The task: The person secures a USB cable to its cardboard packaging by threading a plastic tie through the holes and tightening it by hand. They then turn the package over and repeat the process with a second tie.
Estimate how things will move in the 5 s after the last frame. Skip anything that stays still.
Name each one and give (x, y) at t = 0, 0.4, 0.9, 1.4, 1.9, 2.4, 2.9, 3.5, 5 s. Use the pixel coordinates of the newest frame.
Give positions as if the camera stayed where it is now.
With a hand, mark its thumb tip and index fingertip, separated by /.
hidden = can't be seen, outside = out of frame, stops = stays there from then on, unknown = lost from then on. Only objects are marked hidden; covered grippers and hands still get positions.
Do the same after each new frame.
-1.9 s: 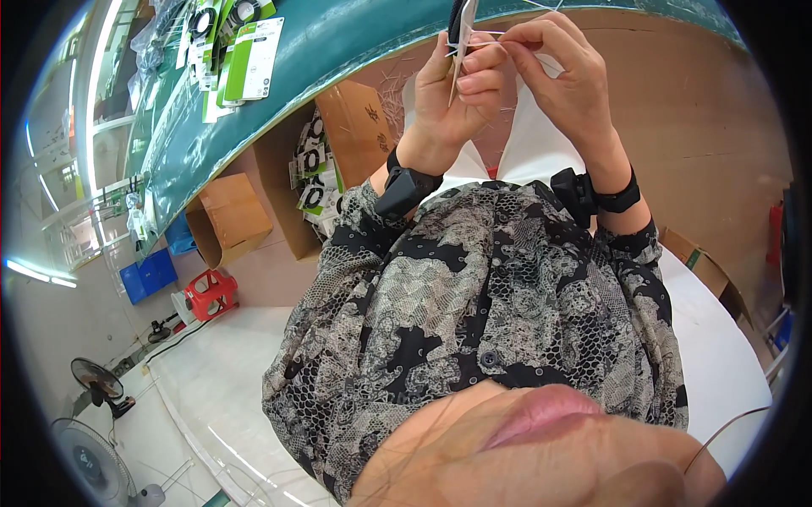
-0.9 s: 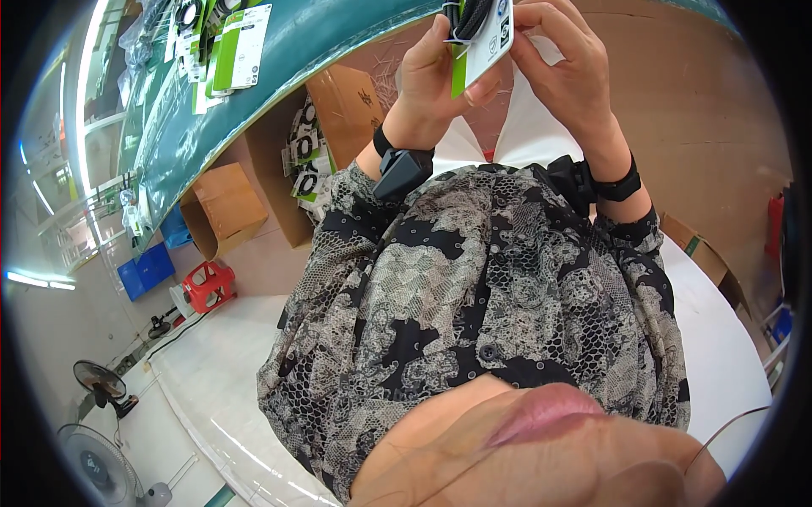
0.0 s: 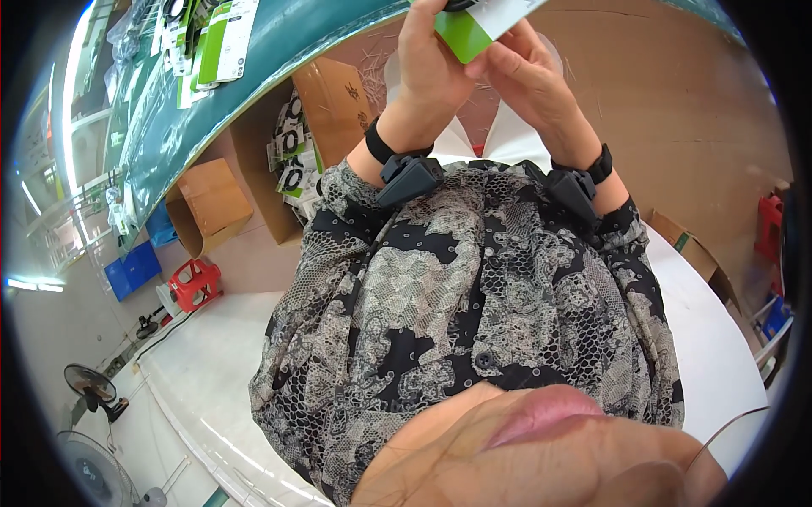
green and white cardboard package with coiled black USB cable: (483, 13) (481, 20) (497, 24) (492, 21) (482, 3) (493, 16) outside (558, 135) (545, 146)
white plastic zip tie: hidden hidden hidden hidden hidden hidden hidden (469, 63) (449, 65)
white plastic zip tie: hidden hidden hidden hidden hidden (518, 38) (517, 50) outside outside
left hand: outside outside outside/(491, 3) (467, 1)/(497, 5) (463, 6)/outside (477, 26)/(491, 17) (487, 41)/(478, 15) (492, 79)/(489, 58) (506, 102)/(486, 70)
right hand: (496, 40)/outside (505, 49)/(478, 5) (516, 62)/(490, 44) (515, 62)/(488, 40) (549, 47)/(536, 25) (536, 44)/(528, 41) (562, 64)/(560, 48) (600, 146)/(573, 98) (566, 144)/(548, 116)

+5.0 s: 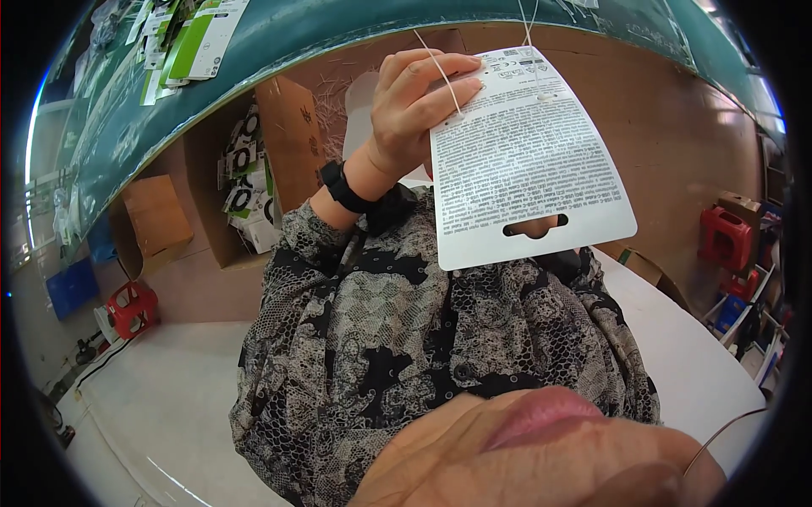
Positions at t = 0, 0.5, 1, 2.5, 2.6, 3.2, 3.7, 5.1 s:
green and white cardboard package with coiled black USB cable: (524, 156) (518, 156) (522, 169) (453, 22) (455, 22) (489, 25) (442, 23) (468, 56)
white plastic zip tie: (524, 22) hidden hidden (469, 61) (469, 61) (469, 59) (457, 50) (478, 84)
left hand: (489, 119)/(481, 87) (488, 121)/(478, 86) (495, 133)/(483, 98) (453, 54)/(437, 27) (455, 56)/(437, 30) (457, 58)/(444, 37) (456, 60)/(444, 40) (462, 77)/(458, 56)
right hand: (524, 166)/(508, 141) (526, 161)/(512, 138) (530, 156)/(518, 136) (483, 61)/(486, 55) (483, 61)/(486, 55) (479, 59)/(483, 53) (475, 53)/(479, 50) (481, 87)/(484, 76)

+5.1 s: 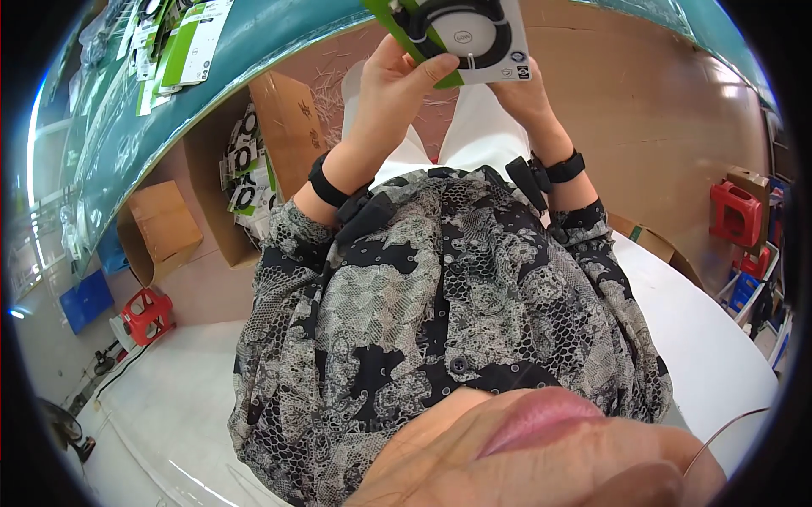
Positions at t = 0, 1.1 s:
green and white cardboard package with coiled black USB cable: (454, 33) (418, 19)
white plastic zip tie: (469, 61) (449, 40)
left hand: (448, 53)/(443, 33) (434, 57)/(412, 37)

